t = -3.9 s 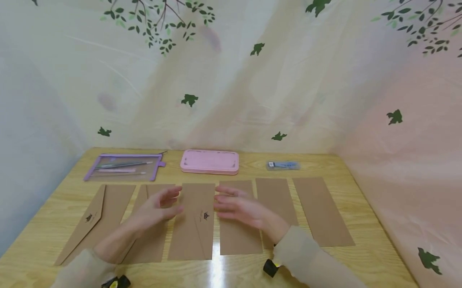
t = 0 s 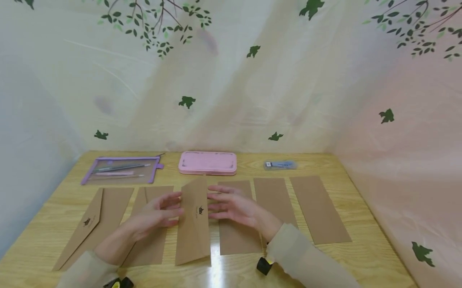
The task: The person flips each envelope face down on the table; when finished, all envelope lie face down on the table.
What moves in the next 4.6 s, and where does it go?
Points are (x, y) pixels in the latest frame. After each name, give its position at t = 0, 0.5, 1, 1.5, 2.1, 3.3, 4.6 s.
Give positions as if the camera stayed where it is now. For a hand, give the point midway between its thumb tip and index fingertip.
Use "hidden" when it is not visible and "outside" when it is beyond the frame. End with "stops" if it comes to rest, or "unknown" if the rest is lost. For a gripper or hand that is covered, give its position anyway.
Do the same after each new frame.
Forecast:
left hand: (183, 202) (185, 201) (188, 200) (192, 199) (199, 199) (187, 198) (174, 207)
right hand: (210, 192) (208, 191) (207, 191) (208, 189) (204, 192) (201, 199) (208, 198)

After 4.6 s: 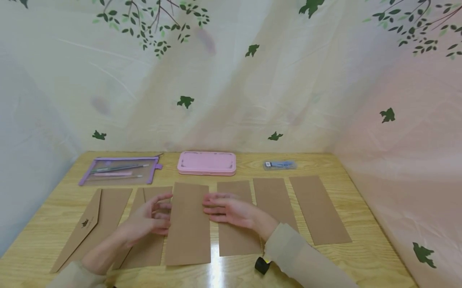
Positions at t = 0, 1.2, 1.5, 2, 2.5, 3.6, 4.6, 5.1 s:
left hand: (173, 208) (176, 212) (163, 203) (143, 199) (138, 201) stops
right hand: (207, 199) (207, 200) (196, 197) (176, 200) (168, 203) (167, 203) stops

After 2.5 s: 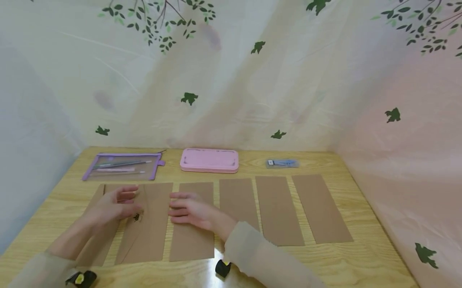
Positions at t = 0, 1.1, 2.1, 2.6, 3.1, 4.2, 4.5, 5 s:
brown paper envelope: (147, 222) (146, 222) (144, 221) (144, 221) (144, 220) (154, 212) stops
left hand: (141, 197) (142, 199) (142, 199) (142, 200) (141, 199) (153, 191) (157, 188) (158, 185)
right hand: (171, 200) (170, 199) (169, 198) (168, 197) (168, 196) (170, 181) stops

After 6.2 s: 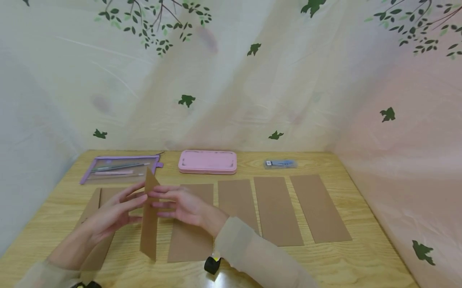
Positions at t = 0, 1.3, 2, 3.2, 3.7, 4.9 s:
brown paper envelope: (149, 213) (139, 219) (144, 221) (148, 222) stops
left hand: (144, 188) (131, 204) (132, 210) (114, 197) (99, 199) (84, 207)
right hand: (156, 192) (161, 200) (170, 198) (156, 190) (145, 197) (118, 210)

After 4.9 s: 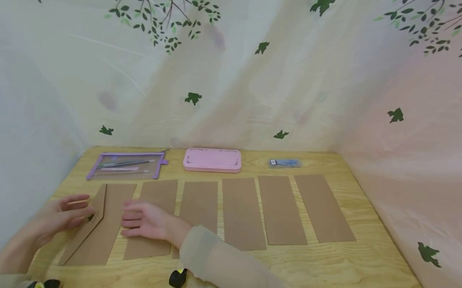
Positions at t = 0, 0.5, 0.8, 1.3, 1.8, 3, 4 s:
left hand: (91, 203) (94, 204) (94, 204) (94, 204) (93, 205) (100, 202) (102, 194)
right hand: (124, 206) (124, 205) (125, 206) (124, 207) (122, 205) (125, 197) (117, 187)

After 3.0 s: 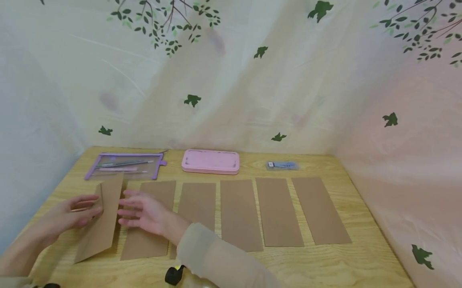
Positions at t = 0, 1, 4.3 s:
right hand: (124, 197) (116, 186) (122, 195)

